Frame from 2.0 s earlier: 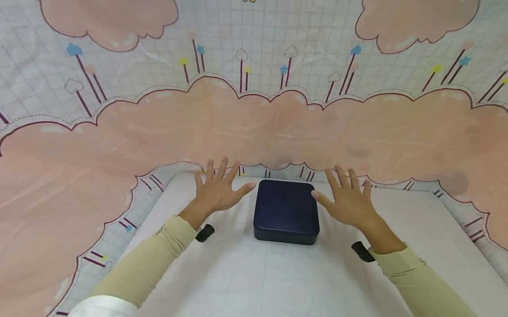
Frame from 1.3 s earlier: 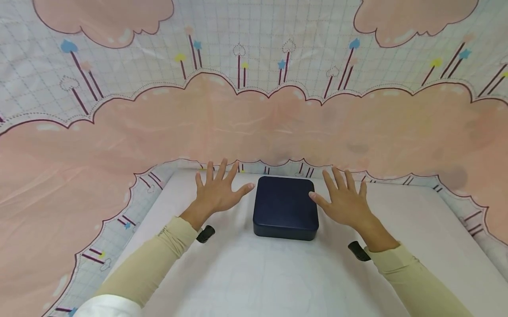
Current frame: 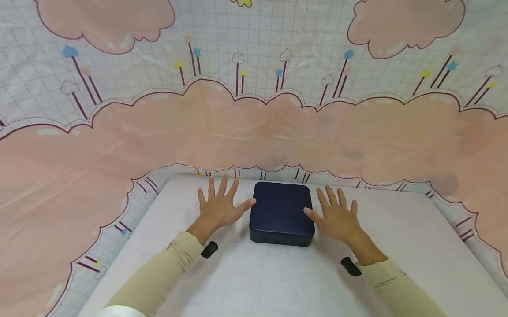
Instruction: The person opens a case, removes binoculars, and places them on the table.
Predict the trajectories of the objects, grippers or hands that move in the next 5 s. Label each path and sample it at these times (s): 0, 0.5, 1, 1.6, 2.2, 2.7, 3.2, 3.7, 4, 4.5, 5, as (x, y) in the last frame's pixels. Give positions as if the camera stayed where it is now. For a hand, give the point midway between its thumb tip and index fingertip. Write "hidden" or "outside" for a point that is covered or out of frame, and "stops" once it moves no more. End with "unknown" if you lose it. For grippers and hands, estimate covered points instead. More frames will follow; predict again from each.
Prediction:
navy blue square lid: (282, 209) (282, 209) (282, 209) (282, 209) (282, 209) (282, 208) (282, 208) (282, 208) (281, 203) (279, 201) (271, 198)

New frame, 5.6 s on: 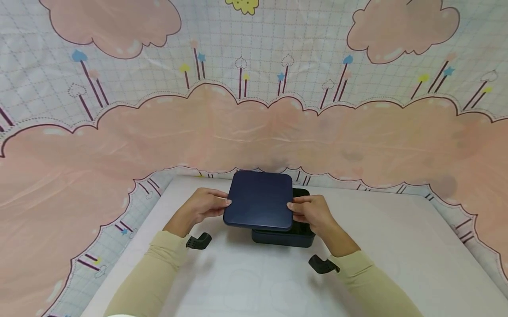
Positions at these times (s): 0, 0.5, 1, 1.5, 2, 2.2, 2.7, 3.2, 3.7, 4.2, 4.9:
navy blue square lid: (260, 200) (249, 199) (238, 199) (228, 199) (220, 201) (217, 202) (210, 205) (205, 206) (204, 208) (201, 210) (198, 214)
left hand: (225, 200) (214, 199) (203, 200) (193, 200) (185, 202) (184, 203) (177, 205) (173, 207) (172, 209) (169, 210) (167, 213)
right hand: (283, 203) (274, 202) (263, 202) (254, 203) (245, 205) (243, 206) (236, 209) (231, 211) (229, 210) (227, 212) (224, 217)

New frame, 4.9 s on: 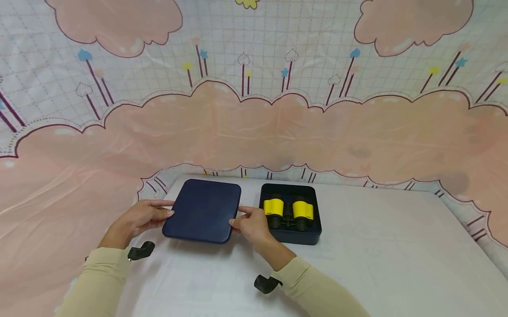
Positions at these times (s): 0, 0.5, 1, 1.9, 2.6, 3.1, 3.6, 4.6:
navy blue square lid: (203, 210) (201, 214) (200, 217) (199, 219) (198, 221) (198, 223) (197, 225) (197, 229)
left hand: (173, 209) (171, 212) (171, 216) (170, 219) (167, 221) (167, 222) (166, 224) (175, 219)
right hand: (228, 214) (226, 219) (224, 222) (223, 226) (221, 227) (221, 229) (221, 232) (218, 232)

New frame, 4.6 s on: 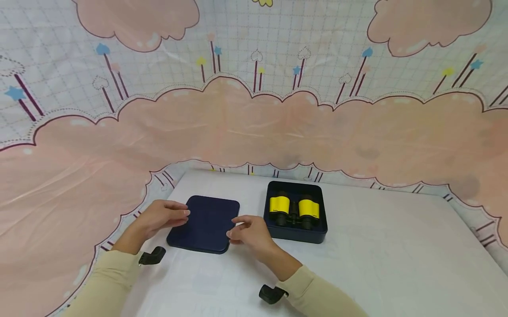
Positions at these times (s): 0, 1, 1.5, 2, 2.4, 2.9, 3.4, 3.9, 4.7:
left hand: (183, 211) (227, 200) (246, 200) (256, 206) (259, 210) stops
right hand: (225, 226) (263, 208) (279, 205) (284, 204) (285, 205) (285, 210) stops

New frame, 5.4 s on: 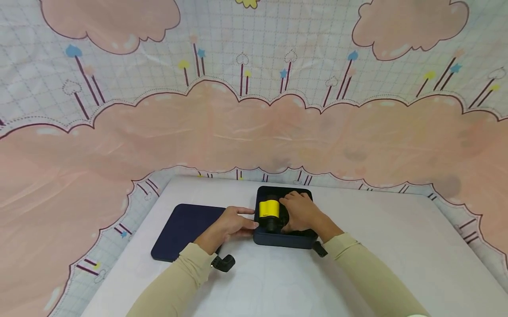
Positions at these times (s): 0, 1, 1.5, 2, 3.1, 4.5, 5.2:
yellow and black binoculars: (284, 211) (289, 204) (295, 202) hidden (324, 201) (350, 207) (355, 210)
right hand: (274, 215) (279, 207) (285, 206) unknown

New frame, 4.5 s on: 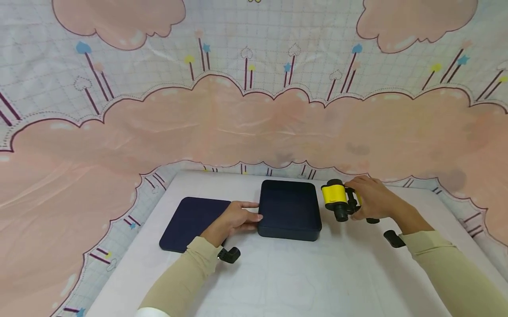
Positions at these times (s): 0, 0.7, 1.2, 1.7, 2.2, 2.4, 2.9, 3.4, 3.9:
yellow and black binoculars: (352, 197) (358, 200) (358, 203) (358, 205) (358, 208) (357, 208) (357, 209) (355, 210) hidden
right hand: (341, 202) (346, 206) (347, 208) (348, 211) (346, 214) stops

